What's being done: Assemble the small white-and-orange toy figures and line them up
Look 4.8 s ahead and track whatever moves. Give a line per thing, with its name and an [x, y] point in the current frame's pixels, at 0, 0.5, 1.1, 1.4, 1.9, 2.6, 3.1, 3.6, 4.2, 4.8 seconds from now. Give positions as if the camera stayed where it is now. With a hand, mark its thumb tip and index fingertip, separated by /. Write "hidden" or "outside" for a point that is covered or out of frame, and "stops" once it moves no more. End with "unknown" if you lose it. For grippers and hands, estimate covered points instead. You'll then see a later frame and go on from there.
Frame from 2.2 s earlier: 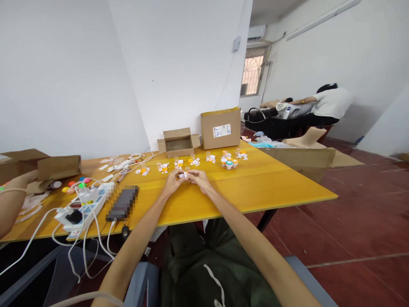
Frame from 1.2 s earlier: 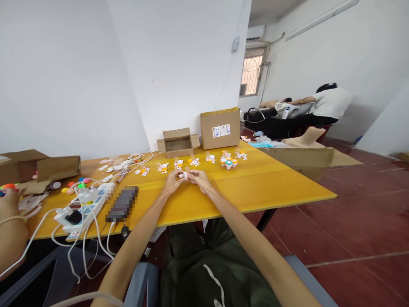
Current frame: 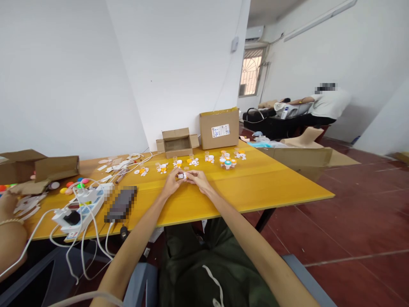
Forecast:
right hand: [182, 174]/[183, 175] [183, 174]/[184, 173] [183, 174]/[184, 174] [183, 174]/[184, 173] [183, 174]/[184, 174] [183, 174]/[184, 174] [183, 174]/[184, 174] [183, 174]/[183, 175] [191, 170]/[188, 166] [188, 171]/[186, 166]

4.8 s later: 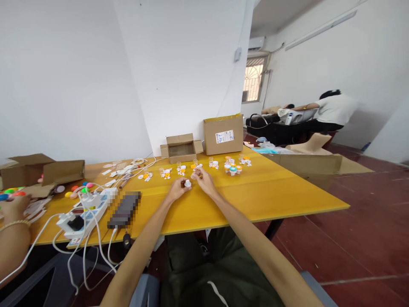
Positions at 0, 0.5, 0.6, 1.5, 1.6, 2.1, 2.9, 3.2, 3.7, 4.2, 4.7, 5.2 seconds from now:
small white toy part: [197, 172] [190, 177] [190, 177] [191, 181] [191, 181] hidden hidden hidden hidden hidden hidden hidden
left hand: [191, 188]/[190, 183] [193, 189]/[191, 186] [193, 189]/[191, 186] [191, 184]/[189, 179] [191, 183]/[189, 180] [188, 179]/[190, 183] [190, 179]/[191, 182] [188, 179]/[190, 182] stops
right hand: [192, 177]/[190, 172] [187, 181]/[184, 177] [186, 182]/[183, 179] [188, 184]/[190, 181] [188, 184]/[190, 181] [189, 184]/[189, 182] [188, 181]/[188, 184] [186, 185]/[186, 184] [185, 184]/[188, 188] [186, 186]/[187, 185] stops

